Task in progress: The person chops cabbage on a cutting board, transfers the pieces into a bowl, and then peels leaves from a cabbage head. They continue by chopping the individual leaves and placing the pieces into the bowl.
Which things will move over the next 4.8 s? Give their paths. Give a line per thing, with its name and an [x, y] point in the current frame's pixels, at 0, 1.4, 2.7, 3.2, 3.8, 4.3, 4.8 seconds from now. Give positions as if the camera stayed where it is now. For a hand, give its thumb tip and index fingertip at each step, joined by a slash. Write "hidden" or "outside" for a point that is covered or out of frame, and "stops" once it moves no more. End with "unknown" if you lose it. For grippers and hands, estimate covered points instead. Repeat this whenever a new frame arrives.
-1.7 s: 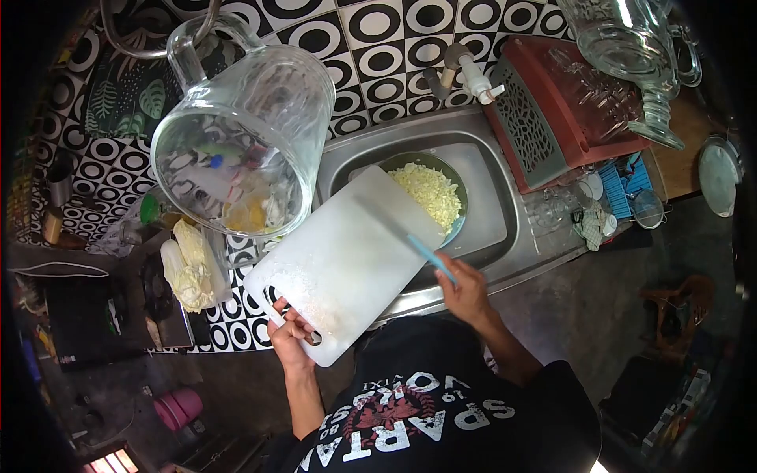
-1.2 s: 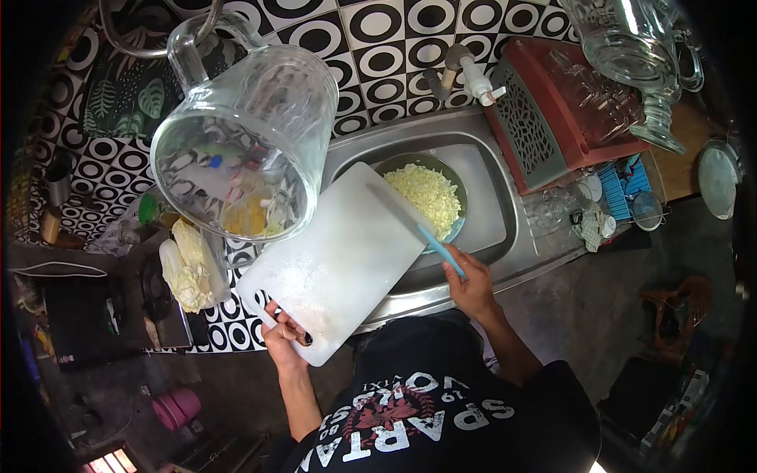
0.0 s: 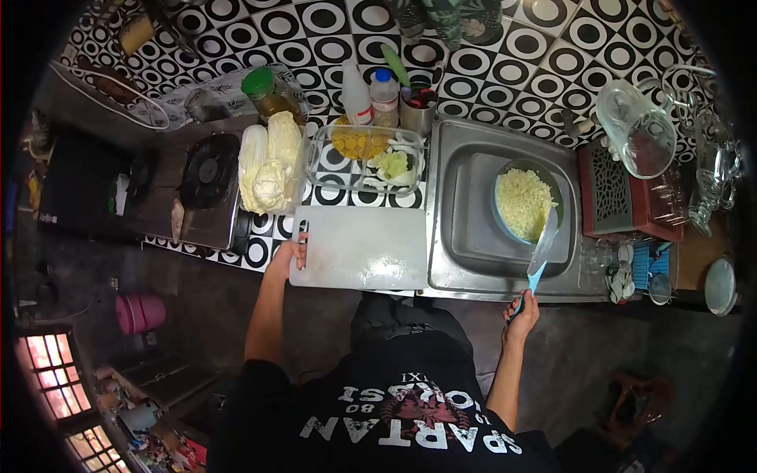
white plastic cutting board: [358, 247] [366, 226] stops
blue-handled kitchen knife: [539, 259] [539, 233] [546, 238] [542, 280] [541, 266] [572, 253] [576, 226]
left hand: [297, 253]/[307, 237] [387, 253]/[374, 237] [510, 237]/[511, 234] [519, 241]/[528, 246] [531, 225]/[520, 225] [489, 246]/[484, 237] [449, 275]/[447, 263]
right hand: [530, 289]/[522, 294] [535, 263]/[526, 267] [546, 277]/[558, 261] [540, 317]/[551, 304] [555, 298]/[558, 285] [599, 268]/[597, 259] [607, 241]/[605, 233]

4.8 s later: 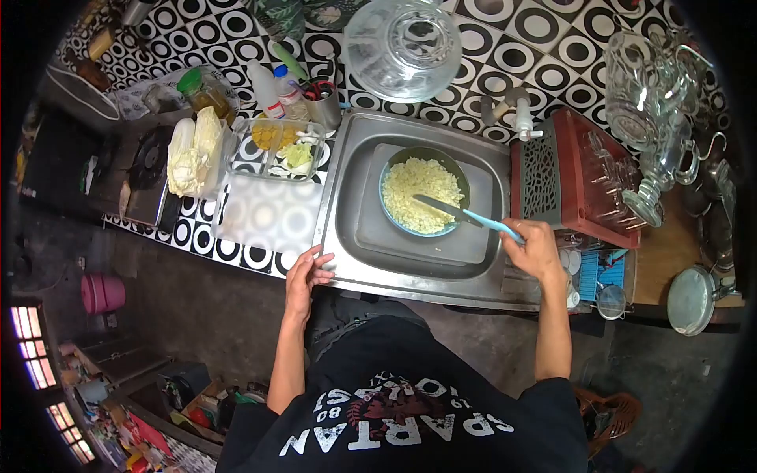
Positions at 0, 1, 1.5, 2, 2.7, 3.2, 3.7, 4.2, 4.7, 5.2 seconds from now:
blue-handled kitchen knife: [465, 214] [439, 214] [421, 210] [452, 202] [425, 206] [455, 207] [457, 260] [457, 225] [465, 333] [423, 295]
left hand: [308, 257]/[319, 247] [318, 254]/[328, 246] [320, 251]/[331, 244] [315, 253]/[323, 245] [321, 252]/[330, 246] [318, 253]/[327, 246] [338, 254]/[346, 247] [364, 249]/[368, 243] [322, 275]/[327, 269] [319, 313]/[317, 289]
right hand: [506, 234]/[506, 225] [456, 247]/[460, 235] [436, 246]/[441, 234] [462, 234]/[466, 224] [441, 243]/[445, 232] [461, 241]/[465, 230] [462, 296]/[456, 295] [458, 268]/[467, 252] [456, 367]/[466, 354] [382, 294]/[385, 288]

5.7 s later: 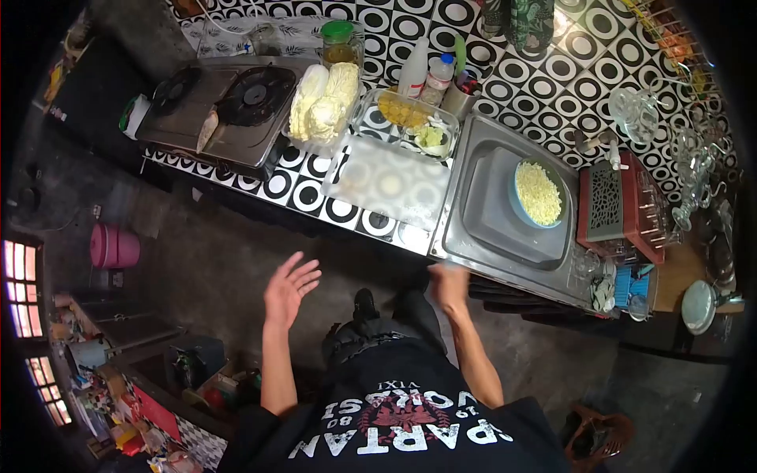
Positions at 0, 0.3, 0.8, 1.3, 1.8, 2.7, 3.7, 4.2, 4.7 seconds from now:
blue-handled kitchen knife: [476, 250] [414, 244] [505, 266] [440, 237] [393, 206] [455, 241] [465, 217] stops
bunch of pale green cabbage leaves: [431, 138] [431, 138] [431, 138] [431, 138] [431, 138] [435, 138] [427, 136] [419, 128] [424, 119]
left hand: [281, 266]/[300, 254] [363, 304]/[374, 272] [356, 247]/[350, 235] [375, 251]/[383, 234] [334, 226]/[337, 214] [431, 138]/[432, 132] [432, 124]/[427, 125] [433, 114]/[431, 106] [437, 104]/[437, 95]
right hand: [435, 268]/[439, 280] [415, 275]/[418, 287] [482, 248]/[473, 256] [440, 244]/[442, 247] [388, 234]/[390, 245] [446, 258]/[451, 258] [466, 233]/[470, 233] stops

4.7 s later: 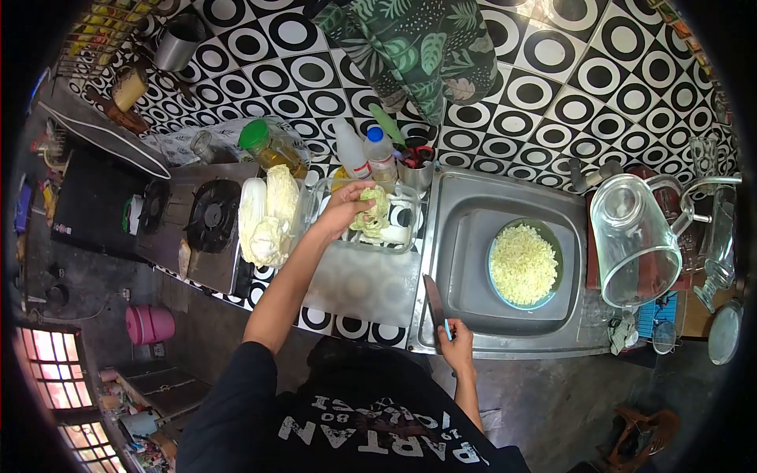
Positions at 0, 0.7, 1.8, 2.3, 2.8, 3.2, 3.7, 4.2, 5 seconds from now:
blue-handled kitchen knife: [439, 310] [437, 314] [377, 305] [363, 294] [362, 289] [364, 295] [376, 327] [370, 321] [390, 329]
bunch of pale green cabbage leaves: [371, 213] [376, 236] [363, 287] [366, 286] [368, 283] [369, 285] [364, 285] [370, 283] [371, 282]
left hand: [374, 203]/[375, 185] [369, 228]/[370, 208] [348, 280]/[345, 272] [355, 289]/[360, 274] [356, 288]/[358, 278] [358, 287]/[359, 278] [353, 298]/[353, 278] [330, 288]/[330, 273] [370, 286]/[367, 267]
right hand: [441, 328]/[447, 326] [438, 333]/[444, 331] [375, 325]/[382, 316] [354, 329]/[368, 308] [355, 315]/[363, 309] [362, 321]/[369, 315] [375, 358]/[386, 346] [373, 350]/[382, 340] [396, 351]/[400, 344]

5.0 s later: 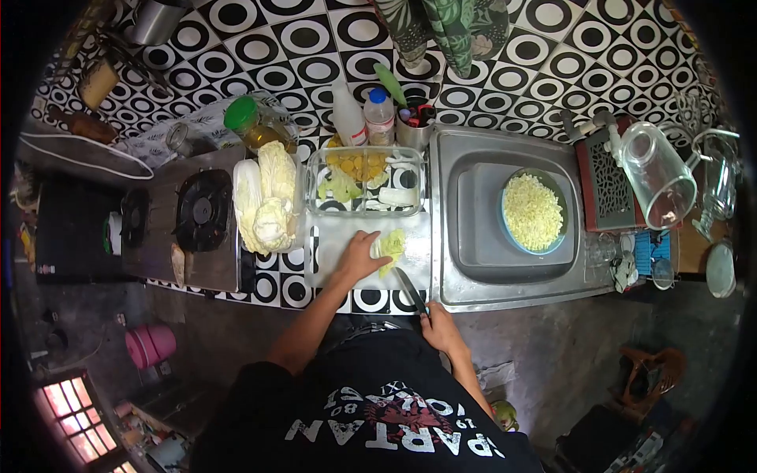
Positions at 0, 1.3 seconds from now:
blue-handled kitchen knife: [414, 294] [431, 311]
bunch of pale green cabbage leaves: [387, 250] [341, 183]
left hand: [385, 253]/[378, 235] [358, 205]/[350, 183]
right hand: [425, 315]/[426, 307] [431, 331]/[438, 327]

